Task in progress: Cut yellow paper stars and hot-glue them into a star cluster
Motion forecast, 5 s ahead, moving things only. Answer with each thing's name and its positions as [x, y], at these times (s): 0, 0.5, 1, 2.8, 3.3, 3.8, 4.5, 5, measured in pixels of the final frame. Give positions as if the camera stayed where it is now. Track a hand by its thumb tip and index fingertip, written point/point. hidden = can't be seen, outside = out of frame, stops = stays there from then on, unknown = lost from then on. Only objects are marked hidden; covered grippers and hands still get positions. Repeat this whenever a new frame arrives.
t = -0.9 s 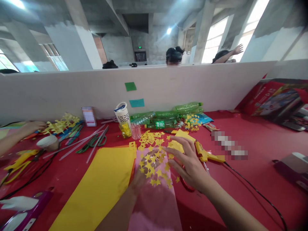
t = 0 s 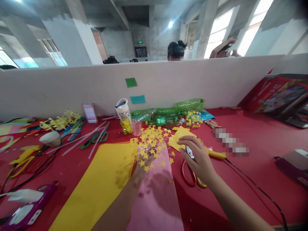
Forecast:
yellow star cluster on clear plastic: hidden hidden hidden [147, 139] [145, 137] [148, 135] [153, 137] [147, 135]
small white LED light: hidden hidden hidden hidden [183, 119] [164, 147] [168, 149] [166, 150]
right hand: [182, 150]/[178, 146] [181, 152]/[179, 149] [179, 161]/[176, 158] [177, 121]/[179, 119] [182, 120]/[180, 124] [165, 147]/[165, 151] [171, 153]/[172, 144] [167, 154]/[164, 150]

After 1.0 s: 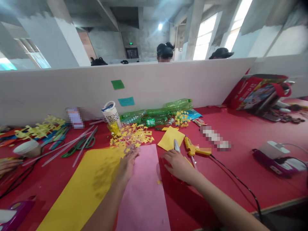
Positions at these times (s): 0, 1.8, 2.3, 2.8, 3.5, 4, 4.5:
small white LED light: hidden hidden [169, 119] [150, 148] [155, 150] [152, 151] [153, 152]
right hand: [166, 161]/[164, 158] [166, 122]/[168, 120] [167, 120]/[166, 124] [152, 149]/[152, 152] [158, 154]/[158, 145] [154, 155]/[151, 151] [155, 155]/[151, 157]

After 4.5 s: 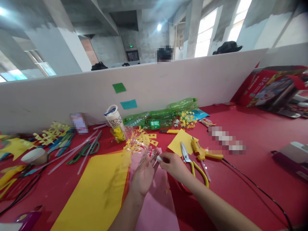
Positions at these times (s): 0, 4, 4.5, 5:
yellow star cluster on clear plastic: [138, 143] [211, 128] [210, 127] [208, 126]
left hand: [150, 156]/[151, 148] [206, 123]/[208, 124] unknown
right hand: [161, 162]/[158, 164] [215, 123]/[210, 124] unknown

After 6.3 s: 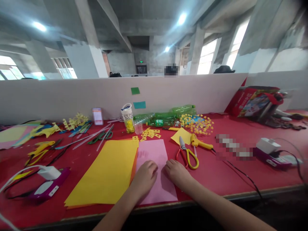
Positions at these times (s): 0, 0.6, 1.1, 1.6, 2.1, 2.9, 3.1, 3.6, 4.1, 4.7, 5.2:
yellow punched paper scraps: [151, 134] [151, 134] [151, 134] [144, 134] [145, 134] [143, 138] [146, 139] [145, 141] [144, 144] [144, 140] [151, 133]
left hand: [156, 170]/[160, 170] [155, 175]/[159, 171] [133, 131]/[129, 128] [143, 137]/[143, 134] [146, 139]/[148, 135] [145, 134]/[145, 133] [145, 131]/[145, 133] [154, 142]/[152, 151] [145, 136]/[147, 136] [144, 133]/[145, 133] [129, 125]/[124, 122]
right hand: [167, 170]/[166, 172] [168, 170]/[168, 171] [156, 131]/[156, 133] [143, 139]/[146, 129] [147, 133]/[147, 131] [145, 137]/[143, 133] [147, 138]/[145, 131] [153, 138]/[151, 137] [150, 138]/[150, 137] [144, 139]/[143, 140] [150, 129]/[150, 132]

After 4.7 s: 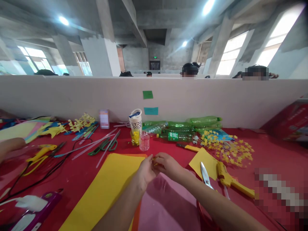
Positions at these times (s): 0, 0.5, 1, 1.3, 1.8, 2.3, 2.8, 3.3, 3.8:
yellow punched paper scraps: [154, 164] [163, 155] [155, 137] [159, 152] hidden hidden hidden hidden hidden
clear plastic cup of yellow scraps: [136, 137] [136, 137] [150, 148] [157, 156] [165, 160] [151, 165] [158, 173] [159, 143] [156, 144]
left hand: [155, 154]/[156, 156] [137, 139]/[131, 133] [151, 152]/[150, 138] [158, 160]/[163, 145] [169, 167]/[169, 150] [154, 171]/[151, 155] [160, 180]/[161, 163] [163, 144]/[157, 136] [159, 144]/[152, 133]
right hand: [154, 166]/[153, 167] [165, 154]/[163, 156] [158, 142]/[158, 140] [166, 159]/[161, 164] [176, 159]/[167, 158] [163, 195]/[163, 197] [165, 168]/[162, 170] [183, 191]/[178, 193] [166, 150]/[167, 146]

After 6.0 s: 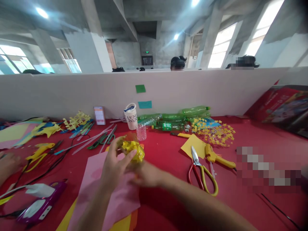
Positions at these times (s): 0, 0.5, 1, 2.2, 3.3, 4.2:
clear plastic cup of yellow scraps: [133, 152] [137, 151] [143, 155] [149, 174] [126, 138] [133, 124]
red and yellow handled scissors: [198, 167] [198, 167] [200, 166] [207, 161] stops
left hand: [132, 150]/[125, 137] [137, 151]/[132, 140] [144, 153]/[138, 142] [149, 173]/[144, 154] [128, 138]/[123, 130] unknown

